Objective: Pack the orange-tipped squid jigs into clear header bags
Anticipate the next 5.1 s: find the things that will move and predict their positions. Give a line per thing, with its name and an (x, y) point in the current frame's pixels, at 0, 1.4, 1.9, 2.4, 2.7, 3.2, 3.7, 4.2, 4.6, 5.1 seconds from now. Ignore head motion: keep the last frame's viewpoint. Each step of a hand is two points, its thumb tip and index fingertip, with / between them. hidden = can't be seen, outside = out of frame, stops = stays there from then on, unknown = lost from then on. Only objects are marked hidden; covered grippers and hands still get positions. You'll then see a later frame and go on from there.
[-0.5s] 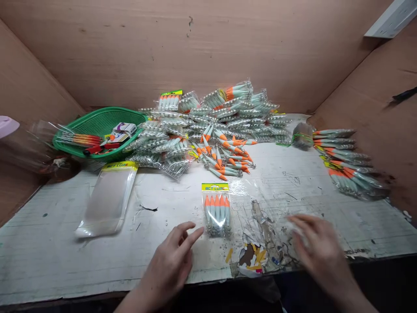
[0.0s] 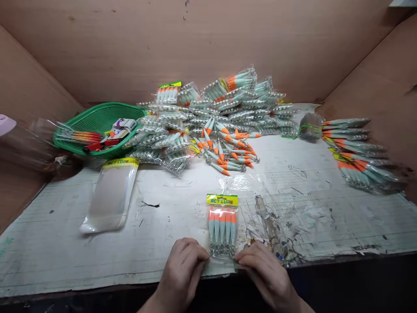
clear header bag filled with squid jigs: (222, 227) (368, 107) (316, 113) stops
clear bag with yellow header: (111, 195) (111, 195) (111, 195) (204, 203) (185, 173) (183, 173) (172, 167) (167, 165) (159, 165) (179, 168)
orange-tipped squid jig: hidden hidden hidden hidden (222, 169) (232, 184) (217, 182) (224, 185) (221, 195) (218, 202)
orange-tipped squid jig: hidden hidden hidden hidden hidden hidden hidden hidden (240, 188) (233, 194)
right hand: (248, 264)/(240, 266) outside (321, 155)/(324, 152) (222, 233)/(218, 219) (226, 179)/(226, 178) (252, 187)/(246, 191) (241, 180)/(237, 186) (238, 181)/(234, 181) (230, 201)/(227, 203) (231, 222)/(221, 221)

